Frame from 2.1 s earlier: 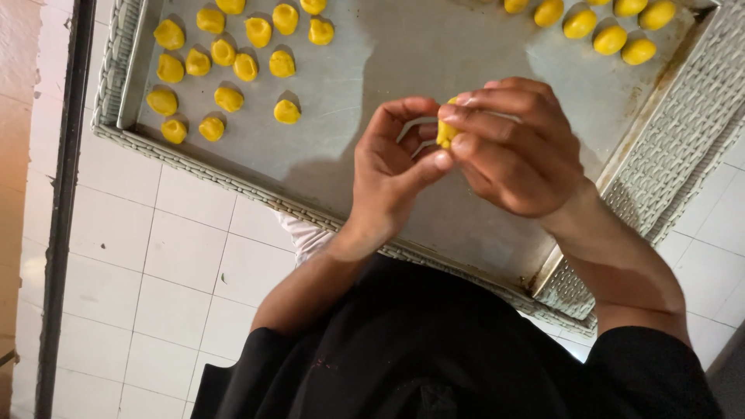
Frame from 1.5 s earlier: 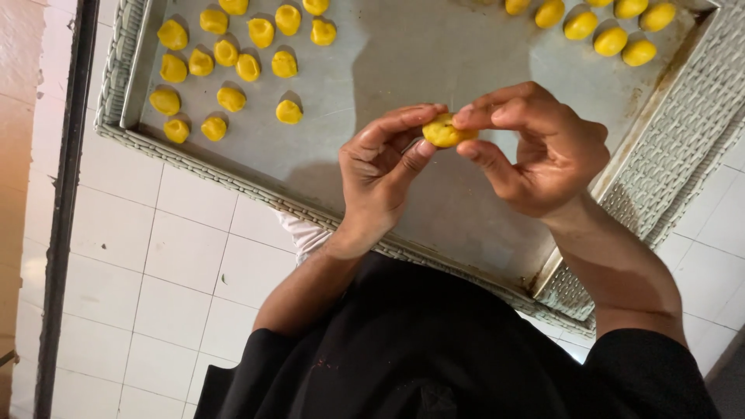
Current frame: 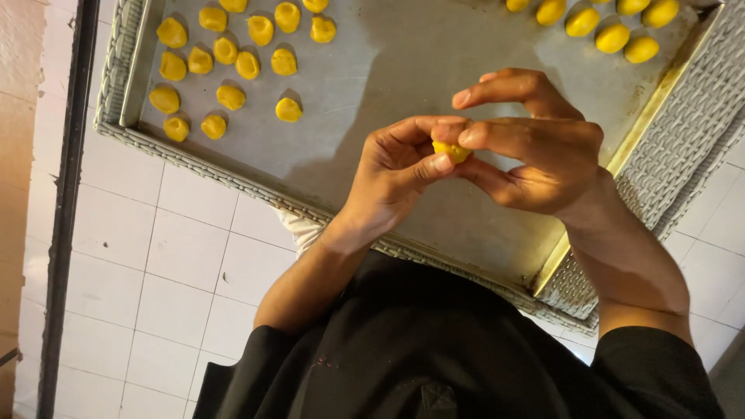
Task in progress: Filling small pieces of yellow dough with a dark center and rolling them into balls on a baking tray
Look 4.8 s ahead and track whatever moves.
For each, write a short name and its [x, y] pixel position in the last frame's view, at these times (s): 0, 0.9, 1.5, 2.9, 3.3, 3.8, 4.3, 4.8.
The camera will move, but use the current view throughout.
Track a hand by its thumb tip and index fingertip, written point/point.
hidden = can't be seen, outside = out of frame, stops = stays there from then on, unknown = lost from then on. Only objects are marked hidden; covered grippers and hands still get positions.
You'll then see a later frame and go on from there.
yellow dough ball: [452, 148] [455, 147] [450, 143] [383, 105] [408, 117] [419, 120] stops
left hand: [451, 167]/[458, 129] [439, 152]/[453, 128] [436, 144]/[461, 119] [359, 105]/[405, 92] [391, 120]/[419, 93] [405, 135]/[413, 104] [411, 128]/[425, 95] [414, 134]/[420, 94]
right hand: [438, 160]/[462, 144] [432, 163]/[452, 128] [430, 172]/[456, 127] [396, 147]/[411, 145] [407, 128]/[428, 111] [412, 145]/[426, 105] [412, 139]/[426, 94] [415, 129]/[430, 98]

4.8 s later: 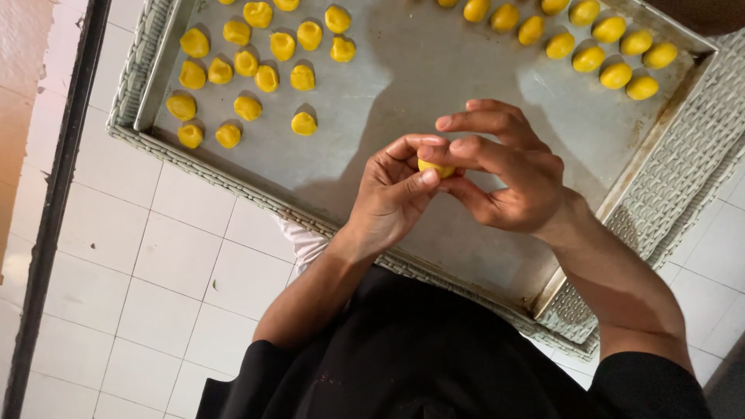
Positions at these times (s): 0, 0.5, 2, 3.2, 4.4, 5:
yellow dough ball: [436, 166] [441, 165] [446, 168] stops
left hand: [433, 178]/[441, 143] [431, 175]/[431, 144] [432, 172]/[444, 146] [433, 172]/[459, 150] [441, 180]/[447, 146] [433, 172]/[450, 149]
right hand: [433, 172]/[452, 150] [435, 176]/[462, 145] [439, 177]/[462, 164] [435, 173]/[451, 152] [444, 182]/[476, 145] [435, 177]/[461, 150]

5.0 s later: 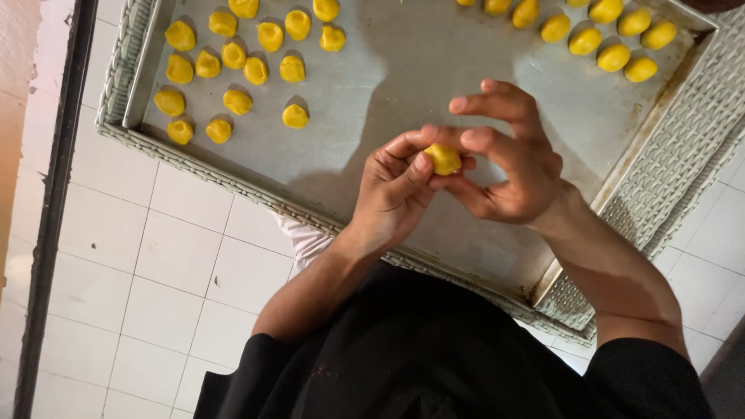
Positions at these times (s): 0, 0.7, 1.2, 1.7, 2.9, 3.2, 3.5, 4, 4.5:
yellow dough ball: [442, 158] [445, 160] hidden hidden hidden hidden [385, 193] [377, 200] [351, 173]
left hand: [426, 162]/[442, 137] [398, 138]/[450, 126] [373, 149]/[462, 93] [301, 124]/[420, 74] [306, 147]/[367, 70] [317, 122]/[429, 81] [326, 124]/[444, 88] [320, 125]/[438, 81] [280, 107]/[402, 48]
right hand: [428, 168]/[454, 138] [423, 172]/[437, 142] [378, 251]/[350, 163] [339, 238]/[321, 137] [362, 256]/[331, 165] [368, 269]/[342, 179] [372, 275]/[356, 185] [376, 279]/[360, 196] [363, 277]/[349, 191]

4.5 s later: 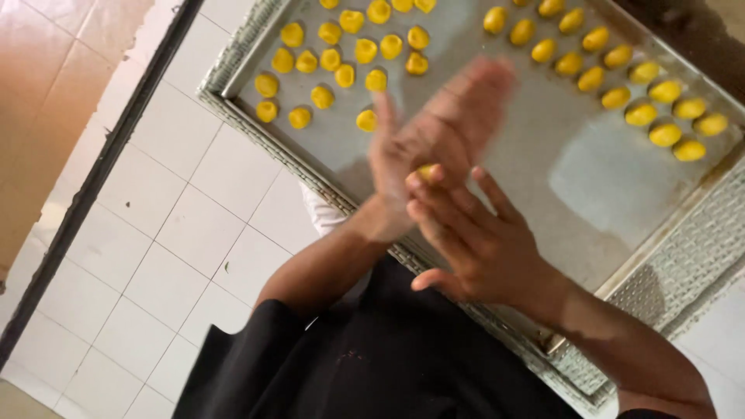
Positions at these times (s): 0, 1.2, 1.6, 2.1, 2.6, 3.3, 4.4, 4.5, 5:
yellow dough ball: [426, 173] hidden hidden hidden hidden [503, 185] [456, 157] [462, 163] hidden
left hand: [380, 103]/[497, 80] [417, 169]/[469, 120] [424, 149]/[526, 111] [413, 154]/[520, 98] [437, 124]/[542, 116] [427, 114]/[559, 96] [403, 92]/[512, 79] [410, 96]/[509, 96] [343, 125]/[407, 106]
right hand: [412, 272]/[419, 189] [408, 271]/[399, 169] [423, 235]/[432, 131] [417, 270]/[417, 176] [444, 288]/[446, 186] [470, 259]/[479, 162] [496, 229]/[518, 124] [485, 219]/[508, 103] [386, 240]/[365, 140]

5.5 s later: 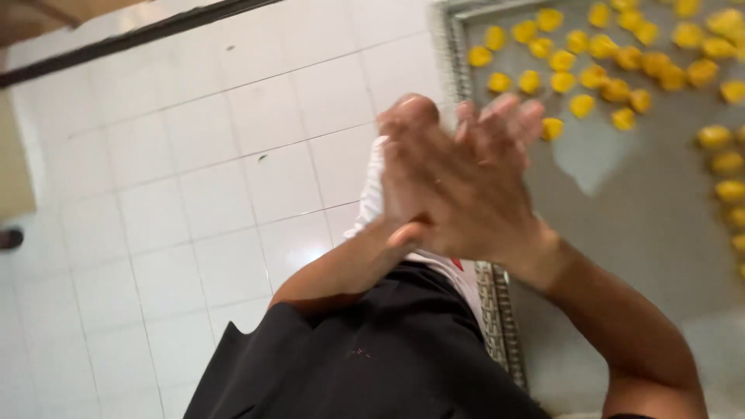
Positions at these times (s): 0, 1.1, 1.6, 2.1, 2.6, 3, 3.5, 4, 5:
left hand: [377, 116]/[433, 97] [301, 189]/[391, 135] [288, 195]/[359, 127] [289, 228]/[345, 144] [294, 226]/[338, 149] [299, 220]/[344, 152] [327, 201]/[388, 155] [344, 187]/[409, 139] [356, 178]/[394, 135]
right hand: [392, 246]/[387, 147] [370, 337]/[327, 251] [388, 295]/[354, 204] [384, 346]/[335, 257] [394, 311]/[353, 226] [398, 295]/[368, 216] [397, 296]/[370, 213] [373, 315]/[335, 226] [420, 295]/[369, 225]

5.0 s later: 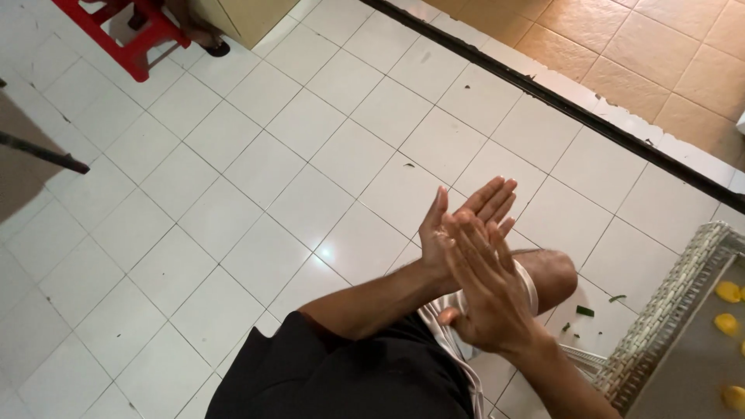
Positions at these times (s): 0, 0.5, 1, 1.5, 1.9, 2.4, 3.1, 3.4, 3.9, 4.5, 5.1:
yellow dough ball: hidden hidden hidden hidden hidden hidden hidden hidden [454, 223] [477, 240] hidden
left hand: [443, 191]/[503, 185] [458, 194]/[523, 195] [480, 207]/[544, 212] [455, 185]/[531, 192] [444, 174]/[518, 176] [454, 184]/[533, 193] [446, 165]/[535, 171] [455, 171]/[539, 183] [413, 177]/[485, 161] [491, 209]/[528, 202] [476, 221]/[534, 237]
right hand: [447, 314]/[447, 231] [444, 318]/[442, 234] [463, 303]/[473, 220] [457, 319]/[480, 236] [440, 321]/[460, 236] [443, 302]/[460, 215] [462, 294]/[479, 215] [456, 298]/[476, 220] [440, 305]/[456, 225] [474, 298]/[473, 226] [444, 301]/[462, 215]

